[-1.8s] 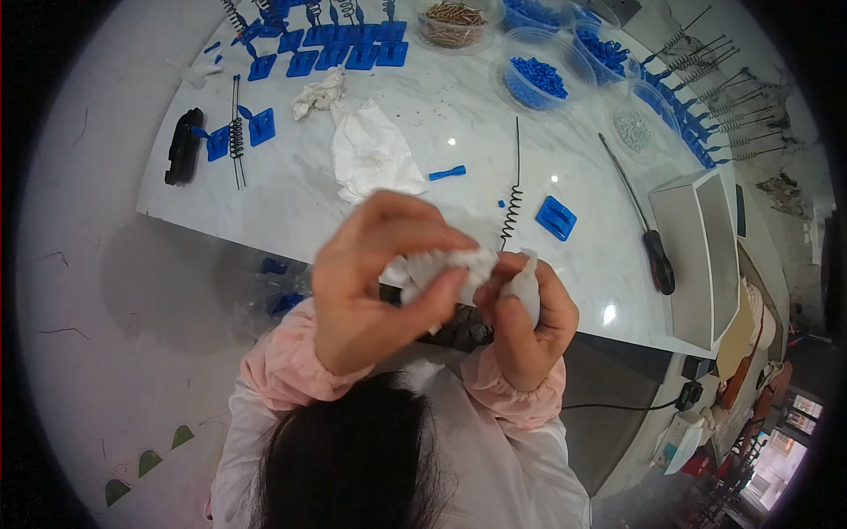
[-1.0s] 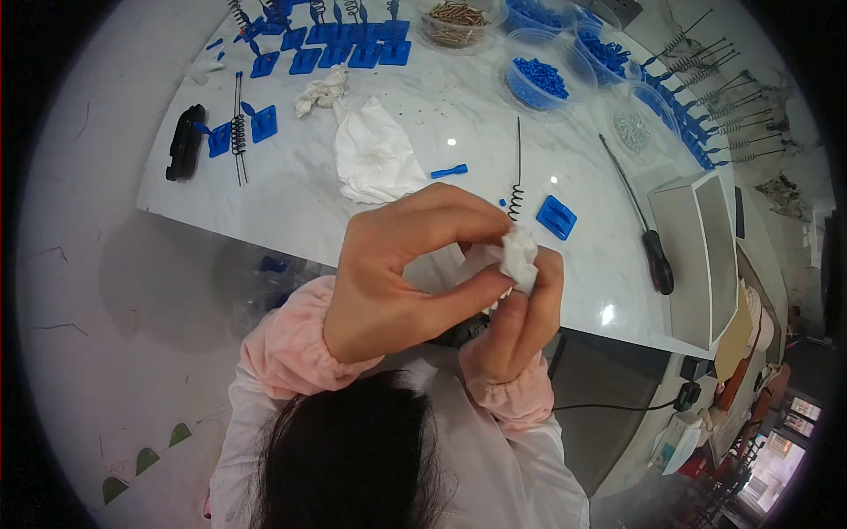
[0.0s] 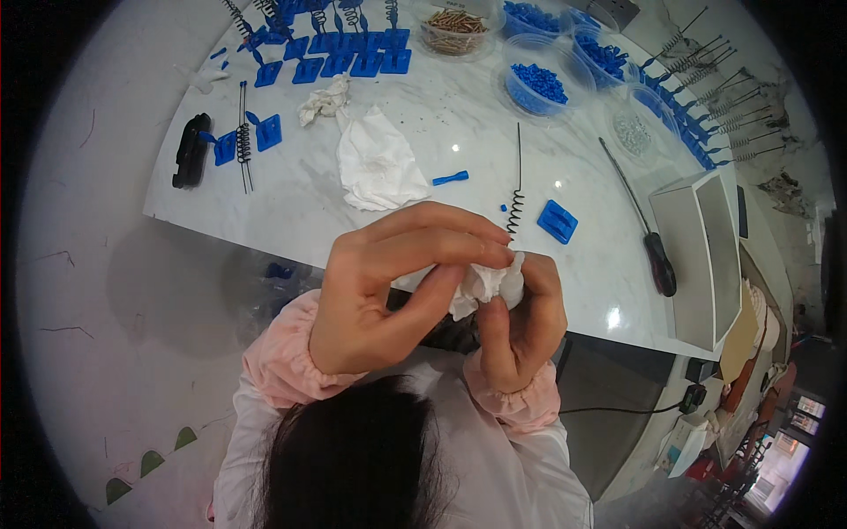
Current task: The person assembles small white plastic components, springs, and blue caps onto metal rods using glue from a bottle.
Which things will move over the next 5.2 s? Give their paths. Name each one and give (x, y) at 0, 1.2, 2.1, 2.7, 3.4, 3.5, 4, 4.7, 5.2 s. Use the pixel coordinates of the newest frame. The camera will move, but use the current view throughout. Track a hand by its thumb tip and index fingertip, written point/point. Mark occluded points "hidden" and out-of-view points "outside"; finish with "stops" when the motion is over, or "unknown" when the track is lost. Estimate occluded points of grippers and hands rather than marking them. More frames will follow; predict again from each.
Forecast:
small white glue bottle: (511, 284) (485, 303) (504, 312) (500, 308) (505, 317) (506, 312) (496, 317) (494, 319) (505, 303)
small crumpled white tissue: (474, 287) (416, 276) (428, 281) (424, 281) (428, 269) (419, 267) (423, 285) (427, 274) (432, 263)
left hand: (453, 277)/(494, 258) (458, 287)/(450, 275) (464, 295)/(471, 282) (464, 296)/(472, 284) (467, 293)/(475, 277) (465, 286)/(474, 269) (462, 303)/(468, 290) (459, 302)/(448, 286) (470, 291)/(469, 279)
right hand: (481, 300)/(497, 260) (471, 310)/(480, 275) (521, 313)/(468, 289) (534, 301)/(479, 282) (543, 298)/(472, 301) (544, 298)/(474, 294) (529, 307)/(475, 292) (528, 295)/(460, 294) (530, 300)/(482, 272)

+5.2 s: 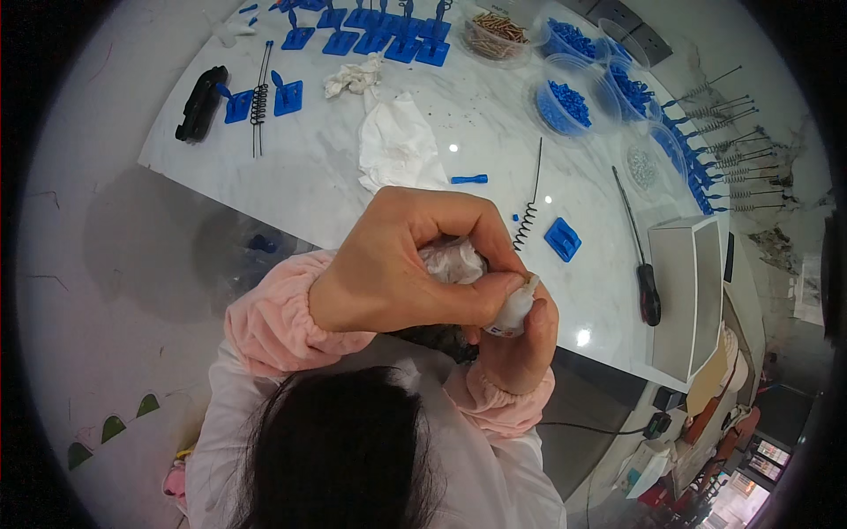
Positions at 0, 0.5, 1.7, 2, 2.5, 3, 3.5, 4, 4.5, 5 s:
small white glue bottle: (513, 311) (517, 308) (518, 318) (523, 315) (511, 320) (541, 316) (563, 328) (570, 324) (552, 316) (550, 311)
small crumpled white tissue: (454, 262) (457, 272) (460, 262) (454, 265) (463, 271) (388, 237) (280, 133) (303, 122) (326, 113) (352, 96)
left hand: (486, 295)/(490, 283) (488, 294)/(500, 278) (495, 290)/(498, 277) (496, 286)/(509, 272) (498, 299)/(507, 284) (402, 179)/(408, 176) (310, 116)/(307, 114) (323, 134)/(324, 88) (334, 120)/(326, 112) (333, 104)/(322, 94)
right hand: (539, 311)/(493, 277) (524, 317)/(498, 286) (550, 282)/(495, 327) (566, 298)/(496, 317) (543, 312)/(477, 307) (571, 304)/(520, 343) (601, 324)/(540, 323) (599, 316)/(548, 319) (577, 319)/(523, 309) (531, 314)/(536, 289)

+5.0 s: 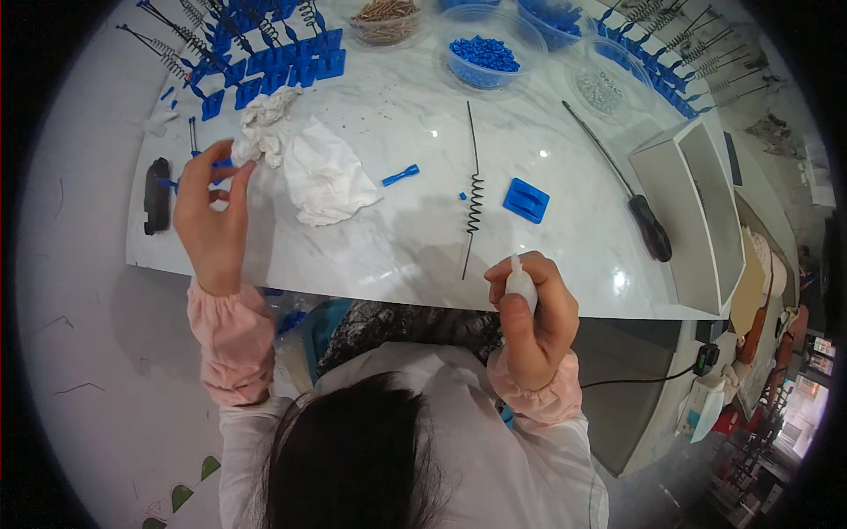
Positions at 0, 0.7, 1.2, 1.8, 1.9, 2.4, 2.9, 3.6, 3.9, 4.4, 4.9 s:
small white glue bottle: (520, 290) (492, 307) (500, 324) (446, 331) (441, 338) (447, 336) (451, 326) (451, 320) (453, 326) (450, 322) (451, 335)
left hand: (249, 160)/(235, 156) (232, 168)/(236, 155) (232, 173)/(225, 164) (382, 336)/(398, 305) (399, 347)/(406, 323) (400, 351)/(399, 333) (392, 348)/(395, 328) (403, 332)/(386, 326) (404, 340)/(389, 330) (404, 337)/(391, 326) (401, 349)/(400, 332)
right hand: (499, 298)/(497, 270) (519, 304)/(454, 304) (543, 309)/(454, 327) (440, 343)/(411, 314) (437, 346)/(409, 316) (428, 350)/(412, 312) (425, 337)/(424, 298) (432, 325)/(431, 290) (435, 341)/(422, 307) (431, 332)/(422, 303) (452, 346)/(419, 321)

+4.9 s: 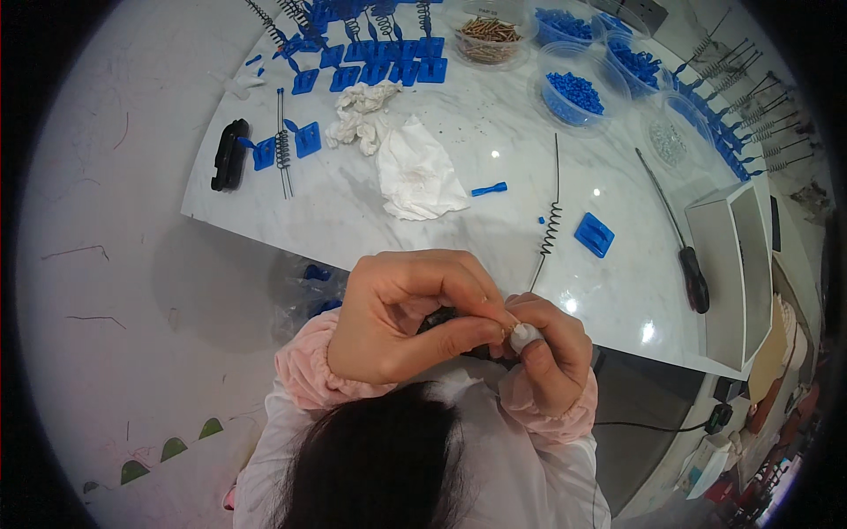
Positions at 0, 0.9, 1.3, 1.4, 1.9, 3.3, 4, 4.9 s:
small white glue bottle: (524, 339) (521, 331) (519, 342) (520, 341) (530, 338) (519, 349) (527, 325) (524, 319)
left hand: (486, 341)/(493, 324) (484, 335)/(472, 325) (482, 347)/(488, 324) (482, 347)/(486, 327) (482, 344)/(487, 330) (479, 348)/(478, 341) (482, 334)/(489, 320) (490, 325)/(491, 313)
right hand: (525, 348)/(496, 322) (504, 338)/(504, 307) (532, 347)/(487, 332) (530, 346)/(487, 329) (521, 347)/(503, 321) (534, 354)/(492, 344) (502, 332)/(506, 302) (501, 327)/(507, 296)

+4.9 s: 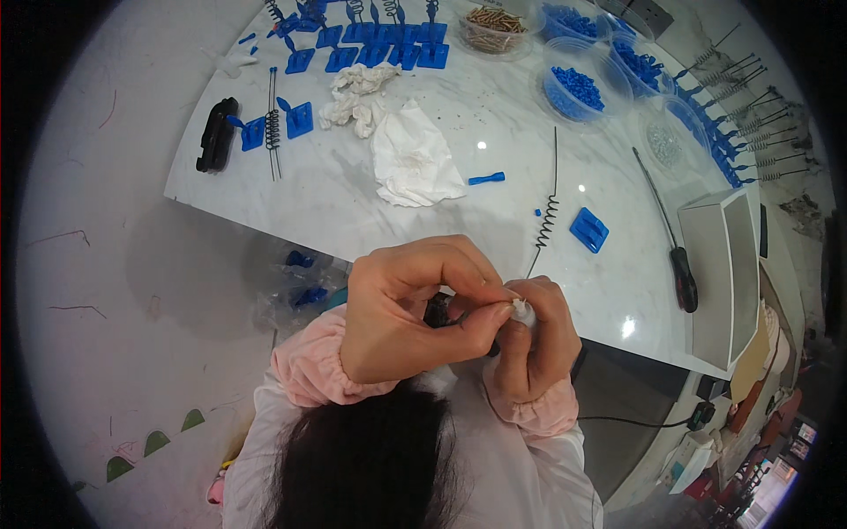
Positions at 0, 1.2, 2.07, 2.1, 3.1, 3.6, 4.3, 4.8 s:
small white glue bottle: (523, 313) (520, 315) (521, 332) (521, 332) (528, 334) (525, 350) (528, 347) (522, 351)
left hand: (490, 318)/(494, 306) (486, 316)/(491, 302) (489, 329)/(480, 318) (489, 331)/(478, 319) (484, 331)/(508, 312) (491, 343)/(495, 335) (490, 347)/(502, 334) (488, 353)/(481, 339)
right hand: (499, 320)/(507, 289) (498, 323)/(502, 292) (508, 342)/(497, 312) (508, 344)/(496, 314) (525, 345)/(503, 311) (538, 358)/(498, 337) (533, 357)/(497, 330) (535, 356)/(492, 339)

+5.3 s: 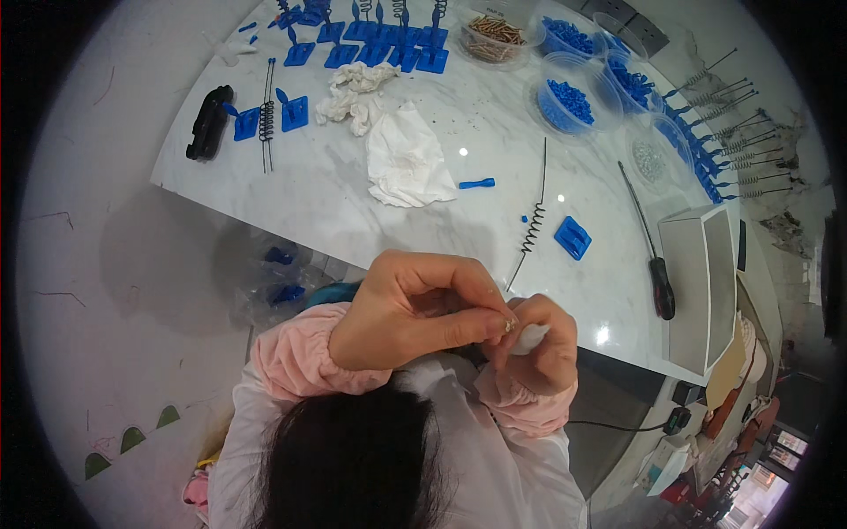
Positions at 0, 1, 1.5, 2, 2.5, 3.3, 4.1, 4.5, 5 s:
small white glue bottle: (528, 339) (631, 256) stops
left hand: (481, 341)/(490, 325) (454, 294)/(462, 289) (485, 309)/(496, 299) (481, 311)/(478, 296) (486, 301)/(481, 293) (475, 291)/(473, 289) (467, 296)/(470, 293) (468, 298)/(470, 298) (399, 221)/(398, 212)
right hand: (549, 350)/(501, 332) (622, 266)/(645, 239) (624, 322)/(670, 309) (504, 321)/(509, 295) (514, 296)/(512, 283) (508, 297)/(505, 277) (506, 303)/(505, 287) (500, 296)/(503, 279) (495, 183)/(500, 176)

